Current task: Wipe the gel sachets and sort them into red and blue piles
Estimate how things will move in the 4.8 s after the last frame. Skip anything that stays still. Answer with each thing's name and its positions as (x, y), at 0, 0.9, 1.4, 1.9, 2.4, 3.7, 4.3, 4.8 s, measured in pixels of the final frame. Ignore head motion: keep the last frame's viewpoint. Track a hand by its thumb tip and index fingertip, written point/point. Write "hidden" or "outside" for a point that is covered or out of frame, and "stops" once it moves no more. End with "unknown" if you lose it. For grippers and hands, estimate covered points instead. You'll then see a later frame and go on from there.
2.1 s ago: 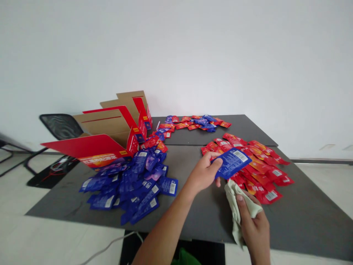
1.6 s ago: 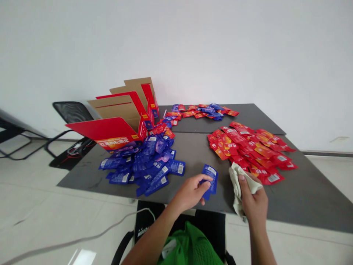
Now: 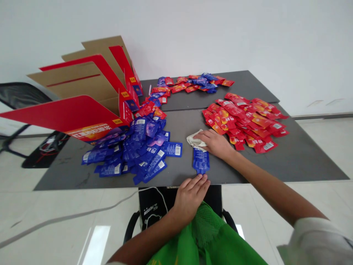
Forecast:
pale green cloth: (196, 140) (201, 146) (199, 140) (199, 160) (225, 145) (238, 157) (204, 141) (203, 151)
left hand: (204, 189)/(209, 182) (202, 186)/(209, 182) (202, 185)/(209, 183) (203, 186)/(209, 183) (209, 179)/(209, 171) (209, 189)/(211, 179) (204, 188)/(210, 182) (204, 187)/(210, 183)
right hand: (201, 144)/(195, 137) (205, 149)/(199, 139) (200, 144)/(197, 136) (203, 166)/(197, 157) (222, 145)/(224, 134) (234, 153)/(236, 145) (208, 144)/(203, 136) (205, 157)/(200, 148)

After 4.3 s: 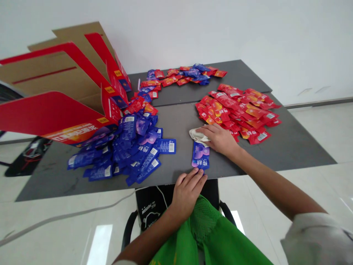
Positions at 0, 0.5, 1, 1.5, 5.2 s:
pale green cloth: (199, 135) (197, 146) (198, 163) (218, 141) (240, 153)
left hand: (200, 184)/(206, 177) (200, 183)/(206, 178) (201, 182)/(206, 178) (207, 175)/(207, 167) (187, 132)/(176, 153)
right hand: (202, 138)/(197, 130) (200, 152)/(194, 143) (205, 166)/(196, 158) (216, 143)/(216, 130) (235, 149)/(238, 144)

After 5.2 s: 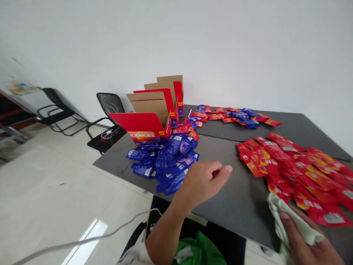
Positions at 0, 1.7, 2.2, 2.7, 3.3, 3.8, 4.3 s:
pale green cloth: (288, 222) hidden hidden (284, 217) (285, 225) (285, 225) (271, 207)
blue gel sachet: hidden hidden hidden (275, 130) (232, 202) (230, 200) (228, 201)
left hand: (230, 168)/(215, 183) (246, 117)/(242, 113) (249, 115)/(244, 111) (276, 125)/(269, 130) (235, 200)/(228, 184) (234, 218)/(224, 192) (230, 242)/(235, 232)

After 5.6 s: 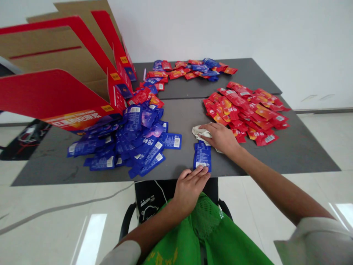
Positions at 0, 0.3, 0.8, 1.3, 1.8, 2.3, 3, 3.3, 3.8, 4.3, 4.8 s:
pale green cloth: (201, 133) (206, 137) (197, 133) (200, 152) (202, 128) (196, 149) (200, 164) (199, 141) (228, 137) (247, 162) (247, 160)
left hand: (204, 178)/(209, 174) (204, 178)/(210, 175) (204, 178)/(210, 174) (204, 178)/(211, 175) (203, 178)/(210, 174) (205, 178)/(210, 174) (205, 178)/(206, 181) (204, 179)/(210, 175) (205, 164)/(206, 162) (209, 150)/(198, 137) (204, 149)/(202, 139)
right hand: (200, 134)/(199, 127) (204, 140)/(203, 130) (195, 132)/(195, 126) (200, 154)/(198, 145) (199, 127)/(200, 120) (198, 154)/(194, 145) (203, 168)/(198, 157) (200, 145)/(198, 136) (225, 136)/(228, 126) (243, 159)/(247, 153) (240, 159)/(248, 151)

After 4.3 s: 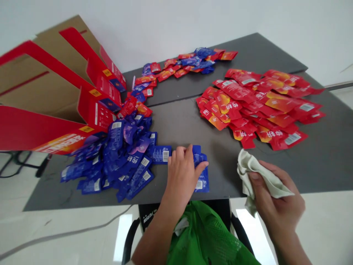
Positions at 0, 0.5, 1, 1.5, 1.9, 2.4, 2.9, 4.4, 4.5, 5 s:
pale green cloth: (257, 179) (257, 177) (256, 174) (254, 173) (254, 174) (197, 171) (195, 155) (194, 144) (195, 141) (201, 163)
blue gel sachet: (200, 170) (193, 175) (195, 170) (203, 169) (202, 172) (201, 170) (202, 169) (202, 168) (201, 167) (201, 170)
left hand: (206, 162)/(192, 146) (199, 161)/(196, 149) (198, 156)/(194, 160) (198, 182)/(208, 187) (212, 217)/(215, 206) (209, 211)/(212, 206) (210, 207)/(216, 194) (211, 199)/(215, 192) stops
right hand: (250, 175)/(257, 165) (247, 174)/(257, 163) (247, 171)/(256, 160) (247, 170)/(253, 160) (246, 167)/(248, 154) (206, 175)/(192, 168) (199, 162)/(188, 148) (194, 147)/(192, 136) (194, 144)/(193, 133) (202, 167)/(196, 155)

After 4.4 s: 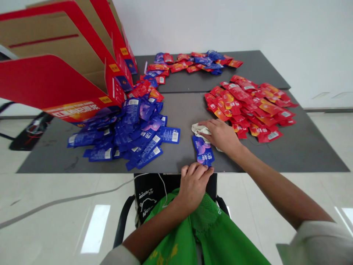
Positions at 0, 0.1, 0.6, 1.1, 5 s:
pale green cloth: (200, 130) (202, 126) (205, 145) (234, 142) hidden
blue gel sachet: (204, 150) (203, 149) (203, 152) (203, 147) (96, 115)
left hand: (209, 174)/(213, 169) (208, 174)/(213, 169) (209, 174)/(213, 169) (213, 172)/(212, 158) (104, 109)/(101, 113)
right hand: (200, 132)/(199, 124) (202, 129)/(202, 120) (206, 148)/(202, 139) (231, 139)/(234, 130) unknown

